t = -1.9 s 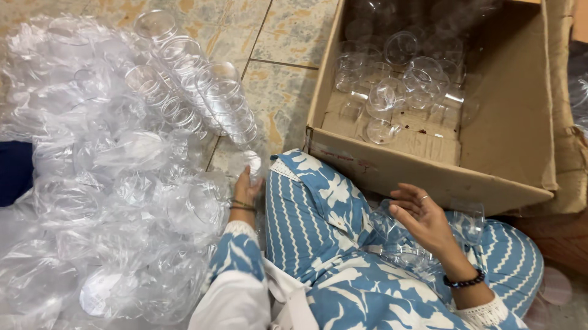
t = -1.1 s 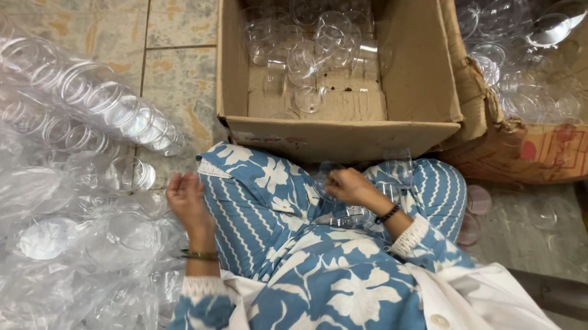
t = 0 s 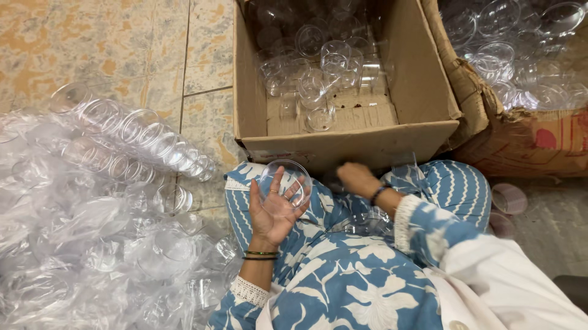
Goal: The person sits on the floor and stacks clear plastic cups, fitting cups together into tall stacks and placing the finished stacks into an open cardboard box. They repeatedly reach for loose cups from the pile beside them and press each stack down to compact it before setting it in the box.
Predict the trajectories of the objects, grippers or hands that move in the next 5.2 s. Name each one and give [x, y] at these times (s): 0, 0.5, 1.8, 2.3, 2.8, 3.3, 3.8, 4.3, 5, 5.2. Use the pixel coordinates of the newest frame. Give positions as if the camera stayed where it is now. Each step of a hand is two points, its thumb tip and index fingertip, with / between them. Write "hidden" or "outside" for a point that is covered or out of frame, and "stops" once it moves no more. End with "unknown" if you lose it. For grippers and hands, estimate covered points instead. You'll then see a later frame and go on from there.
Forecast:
clear plastic cup: [286, 184] [330, 187] [340, 198] [337, 200] [322, 179] [211, 189] [165, 193] [172, 183] hidden hidden
small clear plastic cup: [334, 181] [338, 183] [343, 199] [340, 200] [322, 181] [211, 190] [166, 194] [174, 184] hidden hidden
clear plastic cup: [405, 171] [405, 171] [405, 171] [405, 171] [405, 171] [405, 171] [405, 171] [409, 165] [415, 156] [344, 179]
left hand: [253, 181]/[283, 169] [294, 179]/[320, 167] [304, 186]/[319, 167] [311, 188]/[322, 169] [312, 195]/[302, 173] [204, 196]/[214, 192] [152, 186]/[169, 199] [155, 189]/[167, 192] [331, 194]/[320, 169] [361, 215]/[327, 162]
right hand: [338, 182]/[343, 179] [344, 214]/[349, 186] [343, 238]/[348, 174] [338, 238]/[346, 172] [337, 197]/[349, 148] [322, 192]/[323, 156] [338, 184]/[339, 159] [367, 160]/[370, 145] [419, 169]/[440, 145] [374, 182]/[369, 167]

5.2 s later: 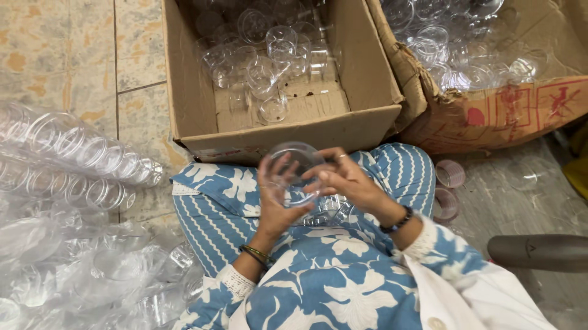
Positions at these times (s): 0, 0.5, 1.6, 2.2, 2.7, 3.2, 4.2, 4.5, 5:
clear plastic cup: [294, 172] [234, 182] [290, 193] [292, 195] [137, 193] [81, 189] hidden hidden hidden
clear plastic cup: [333, 207] [333, 207] [333, 207] [333, 207] [333, 207] [333, 207] [333, 207] [333, 207] [336, 188]
left hand: [313, 208]/[275, 156] [229, 202]/[243, 165] [256, 183]/[272, 162] [262, 184]/[273, 162] [124, 203]/[131, 204] [64, 180]/[94, 199] [218, 183]/[213, 179] [289, 193]/[281, 182] [335, 195]/[320, 171]
right hand: [324, 173]/[319, 157] [330, 166]/[332, 168] [301, 228]/[303, 173] [294, 226]/[294, 164] [292, 197]/[296, 149] [303, 171]/[310, 132] [297, 188]/[296, 184] [357, 152]/[360, 139] [383, 193]/[410, 162]

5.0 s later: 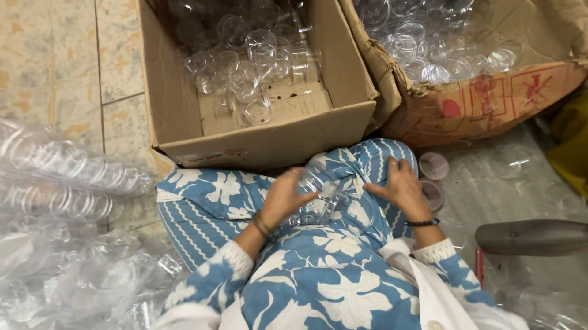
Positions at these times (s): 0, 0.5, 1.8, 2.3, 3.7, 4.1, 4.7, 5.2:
clear plastic cup: [317, 186] [276, 181] [275, 199] [273, 198] [277, 205] [272, 208] [253, 190] [249, 203]
left hand: [317, 193]/[302, 170] [270, 193]/[252, 170] [257, 194]/[266, 175] [262, 207]/[250, 168] [249, 191]/[265, 174] [241, 191]/[257, 179] [216, 176]/[258, 174] [238, 196]/[231, 182]
right hand: [367, 189]/[391, 157] [287, 220]/[293, 158] [289, 227]/[287, 170] [292, 224]/[286, 165] [291, 237]/[283, 175] [281, 242]/[273, 178] [268, 222]/[263, 174] [267, 226]/[253, 181]

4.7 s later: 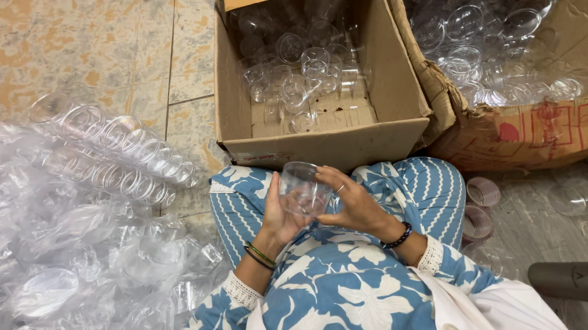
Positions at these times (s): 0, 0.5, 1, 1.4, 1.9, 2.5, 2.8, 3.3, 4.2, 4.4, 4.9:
clear plastic cup: [304, 189] [298, 201] [112, 186] [109, 177] hidden hidden hidden hidden hidden hidden hidden
clear plastic cup: hidden hidden hidden hidden [298, 92] [298, 92] [295, 95] [316, 85] [339, 148] [330, 161] [320, 173]
left hand: [271, 173]/[308, 175] [289, 194]/[282, 181] [128, 175]/[89, 194] [130, 179]/[87, 182] [266, 191]/[256, 182] [306, 90]/[299, 77] [299, 132]/[303, 124] [305, 68]/[311, 79] [319, 141]/[314, 124] [335, 171]/[304, 137] [290, 164]/[305, 146]
right hand: [315, 221]/[317, 174] [313, 224]/[305, 181] [302, 204]/[297, 166] [353, 171]/[358, 146] [349, 208]/[349, 198] [407, 172]/[408, 173] [407, 173]/[408, 170] [407, 174]/[408, 173] [368, 144]/[368, 138] [341, 178]/[355, 161] [340, 202]/[345, 174]

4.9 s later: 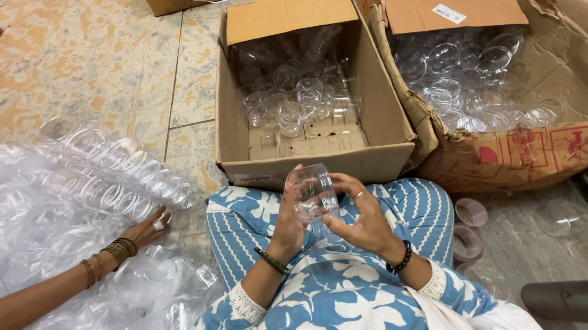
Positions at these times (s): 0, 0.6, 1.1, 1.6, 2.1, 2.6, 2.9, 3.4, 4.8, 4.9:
clear plastic cup: [313, 192] [319, 198] [323, 201] [324, 202] [319, 203] [231, 191] [188, 218] [156, 217] hidden hidden
left hand: [285, 183]/[298, 167] [280, 183]/[314, 176] [293, 186]/[314, 176] [293, 188]/[311, 172] [296, 193]/[305, 176] [215, 207]/[211, 201] [179, 212]/[183, 218] [154, 215]/[162, 219] [274, 135]/[261, 126] [277, 133]/[264, 126]
right hand: [331, 219]/[335, 192] [329, 226]/[343, 204] [330, 235]/[342, 179] [336, 237]/[342, 181] [328, 238]/[332, 184] [315, 218]/[317, 183] [325, 208]/[330, 179] [318, 197]/[322, 173] [293, 127]/[290, 126] [295, 132]/[296, 128]

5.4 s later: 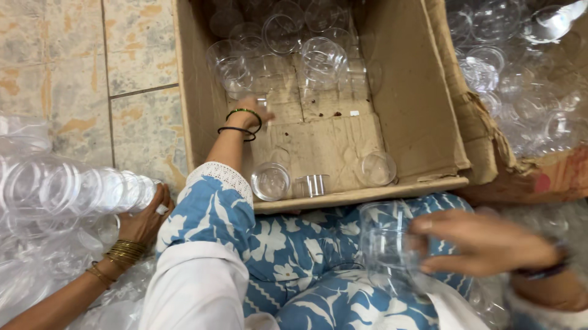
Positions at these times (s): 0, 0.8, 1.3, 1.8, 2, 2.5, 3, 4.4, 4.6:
clear plastic cup: [270, 182] [279, 186] [279, 150] [278, 144] [278, 145] [269, 115] [323, 265] hidden hidden
small clear plastic cup: [311, 186] [311, 186] [328, 178] [362, 163] [366, 161] [362, 142] [409, 272] [379, 317] outside
left hand: [273, 116]/[256, 106] [278, 178]/[281, 169] [267, 146]/[277, 140] [262, 133]/[272, 132] [267, 131]/[275, 131] [260, 102]/[263, 94] [273, 249]/[282, 213] [335, 283]/[326, 264] outside/[334, 285]
right hand: [419, 271]/[414, 251] [363, 184]/[359, 166] [332, 203]/[323, 173] [360, 189]/[363, 171] [370, 183]/[369, 169] [369, 127]/[358, 117] [412, 248]/[400, 227] outside/[396, 286] outside/[387, 269]

